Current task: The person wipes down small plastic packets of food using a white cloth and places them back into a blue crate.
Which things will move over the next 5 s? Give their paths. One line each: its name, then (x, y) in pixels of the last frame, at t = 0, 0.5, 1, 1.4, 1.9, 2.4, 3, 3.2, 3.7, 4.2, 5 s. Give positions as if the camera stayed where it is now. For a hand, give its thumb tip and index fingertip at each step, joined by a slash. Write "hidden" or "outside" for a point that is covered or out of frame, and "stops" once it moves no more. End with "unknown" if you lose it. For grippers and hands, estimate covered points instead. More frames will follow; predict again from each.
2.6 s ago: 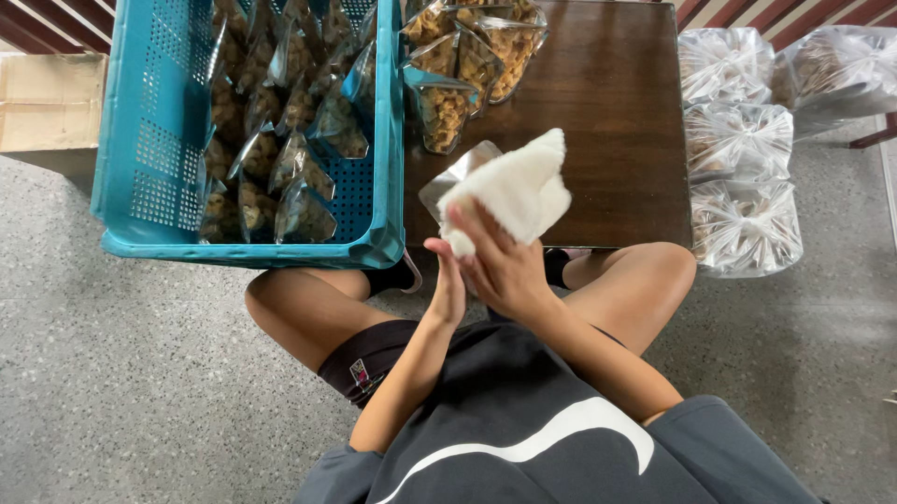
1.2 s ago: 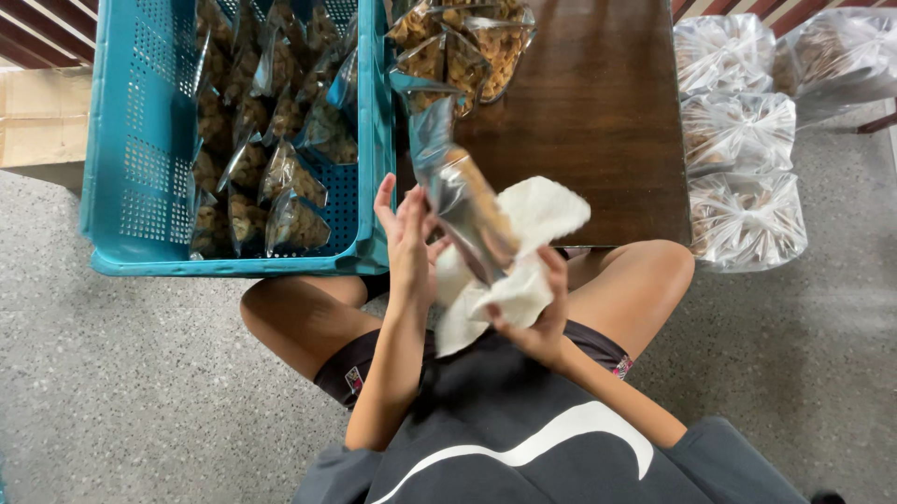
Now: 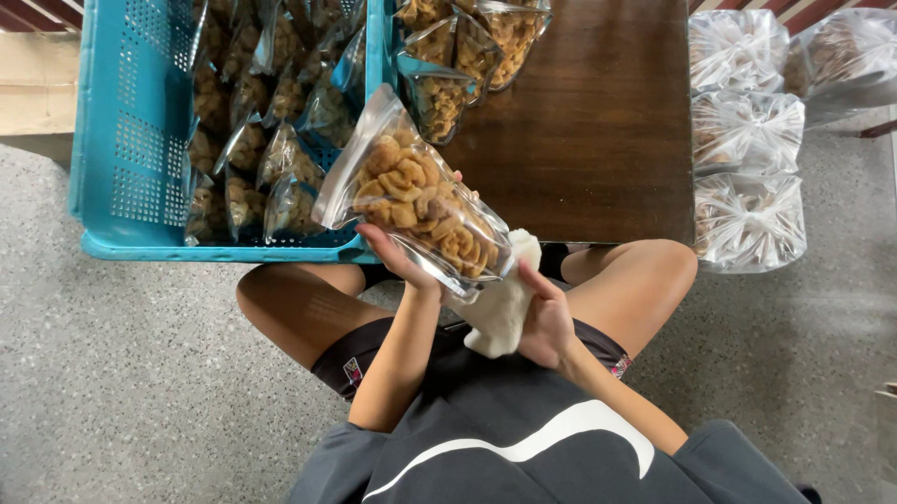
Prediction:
white cloth: (502, 301) (519, 270) (589, 228) (539, 173) (519, 167) (486, 186) (552, 241) (547, 270) (527, 280) (522, 279) (484, 243)
clear snack packet: (418, 200) (421, 199) (518, 200) (507, 106) (480, 100) stops
clear snack packet: (328, 112) (328, 112) (328, 112) (328, 112) (337, 108) (328, 94) (427, 288) (457, 302) (458, 299) (453, 300) (454, 318)
left hand: (353, 226)/(392, 160) (359, 203)/(432, 166) (504, 181)/(510, 169) (447, 174)/(455, 162) (343, 91)/(325, 82) (314, 74)/(306, 74) (378, 213)/(392, 198) (428, 219)/(438, 204) (457, 214)/(456, 211) (456, 208)/(457, 216) (460, 234)/(459, 224)
right hand: (526, 267)/(491, 264) (546, 255)/(530, 244) (587, 182)/(549, 159) (553, 113)/(537, 89) (525, 115)/(539, 116) (511, 187)/(507, 159) (607, 255)/(550, 151) (545, 263)/(552, 161) (519, 234)/(510, 225) (518, 244)/(509, 230) (495, 257)/(485, 231)

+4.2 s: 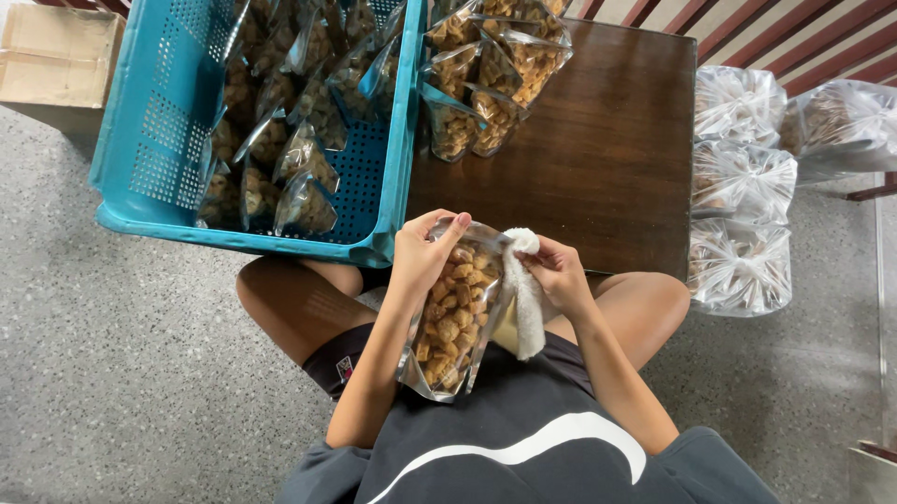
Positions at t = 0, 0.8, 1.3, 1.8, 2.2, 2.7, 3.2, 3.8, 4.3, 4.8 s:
white cloth: (521, 294) (491, 254) (505, 277) (505, 280) (506, 262) (496, 234) (570, 218) (490, 280) (506, 278) (513, 254)
clear snack packet: (454, 308) (455, 325) (458, 327) (456, 329) (459, 331) (450, 324) (464, 321) (459, 335) (469, 338) (462, 319)
left hand: (468, 218)/(468, 226) (469, 244)/(468, 235) (471, 235)/(476, 231) (467, 232)/(474, 229) (470, 232)/(480, 223) (435, 225)/(458, 233) (449, 242)/(452, 239) (450, 249)/(460, 241) (472, 244)/(471, 233) (444, 225)/(444, 233)
right hand: (521, 260)/(513, 245) (501, 269)/(494, 243) (501, 246)/(487, 234) (488, 263)/(484, 245) (501, 258)/(486, 245) (513, 259)/(506, 248) (583, 230)/(557, 218) (490, 264)/(476, 241) (484, 260)/(489, 248) (512, 259)/(504, 241)

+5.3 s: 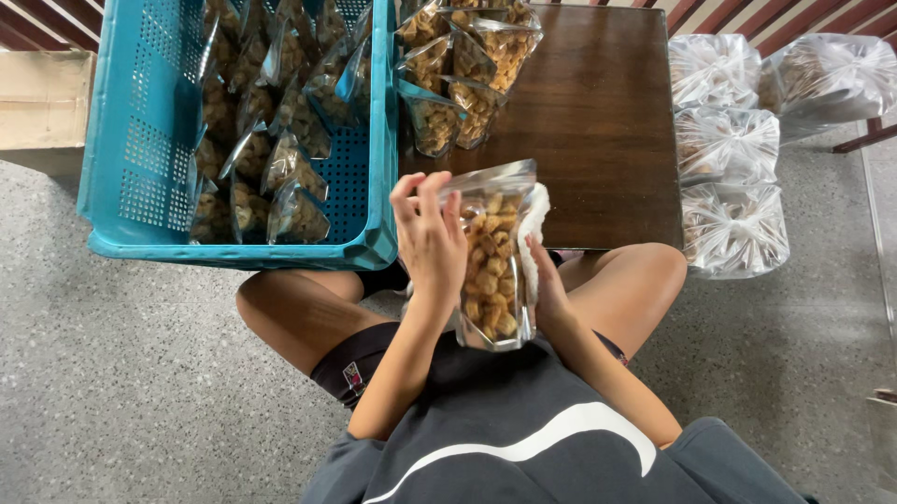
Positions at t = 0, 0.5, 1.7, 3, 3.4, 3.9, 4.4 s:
white cloth: (533, 238) (490, 214) (485, 219) (482, 278) (466, 320) (506, 292) (594, 223)
clear snack packet: (491, 259) (491, 232) (441, 205) (484, 226) (430, 227) (504, 206) (553, 190)
left hand: (451, 193)/(434, 176) (481, 268)/(480, 202) (426, 236)/(431, 193) (452, 253)/(489, 224) (383, 250)/(429, 212) (481, 220)/(514, 198) (528, 166)/(537, 166)
right hand: (529, 237)/(486, 236) (487, 243)/(492, 192) (464, 259)/(495, 207) (480, 234)/(497, 173) (449, 294)/(479, 223) (510, 281)/(553, 222) (637, 169)/(639, 136)

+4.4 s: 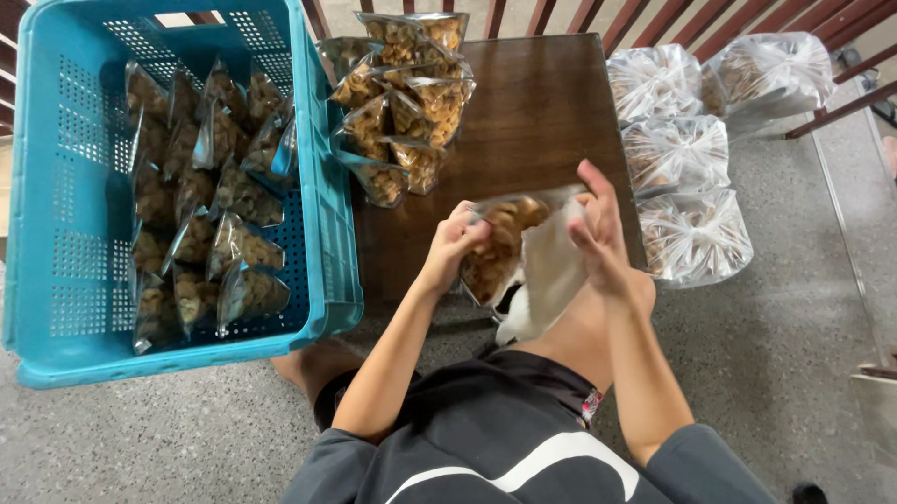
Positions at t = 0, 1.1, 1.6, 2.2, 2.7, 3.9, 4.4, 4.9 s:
white cloth: (549, 273) (502, 199) (380, 203) (433, 241) (464, 266) (444, 288) (423, 287) (429, 306)
clear snack packet: (507, 241) (461, 142) stops
clear snack packet: (285, 151) (285, 151) (305, 154) (250, 182) (388, 355) (410, 352) (409, 355) (409, 364)
left hand: (479, 222)/(491, 216) (435, 206)/(440, 191) (304, 171)/(281, 166) (209, 167)/(199, 166) (329, 289)/(329, 280) (388, 265)/(392, 259) (388, 277)/(390, 264) (388, 281)/(398, 267)
right hand: (581, 219)/(581, 183) (517, 156)/(511, 167) (442, 219)/(412, 181) (436, 231)/(460, 220) (429, 263)/(426, 252) (441, 275)/(446, 243) (419, 308)/(417, 263) (418, 291)/(390, 283)

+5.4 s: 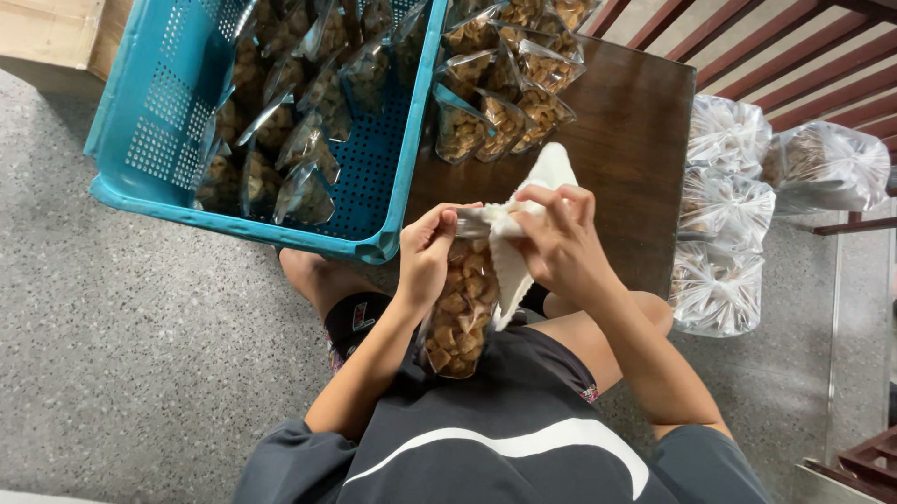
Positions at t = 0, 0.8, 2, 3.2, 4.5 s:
white cloth: (521, 231) (533, 209) (508, 239) (522, 228) (546, 215)
clear snack packet: (460, 294) (462, 293) (467, 296) (465, 283) (482, 230)
left hand: (454, 212)/(476, 210) (453, 205)/(473, 205) (443, 223)/(445, 223) (414, 211)/(419, 224) (441, 265)/(492, 251)
right hand: (516, 242)/(508, 220) (515, 241)/(521, 220) (520, 234)/(507, 223) (520, 227)/(512, 219) (481, 268)/(496, 257)

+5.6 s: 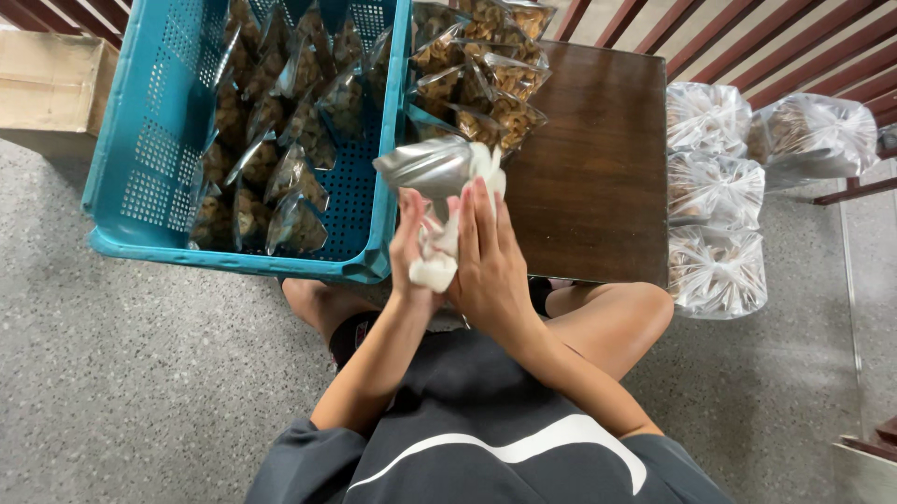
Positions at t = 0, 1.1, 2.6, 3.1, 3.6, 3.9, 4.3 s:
white cloth: (460, 217) (484, 248) (575, 341) (538, 236) (442, 203) (451, 212) (450, 225)
clear snack packet: (435, 189) (451, 192) (505, 290) (527, 196) (442, 162) (437, 164) (435, 166)
left hand: (407, 193)/(423, 173) (396, 192)/(451, 174) (502, 281)/(524, 258) (446, 201)/(446, 177) (342, 92)/(342, 76) (349, 117)/(325, 83) (326, 104)/(319, 107)
right hand: (448, 253)/(473, 191) (453, 342)/(458, 266) (555, 289)/(555, 214) (551, 201)/(537, 170) (459, 170)/(451, 145) (459, 174)/(485, 142) (502, 206)/(471, 207)

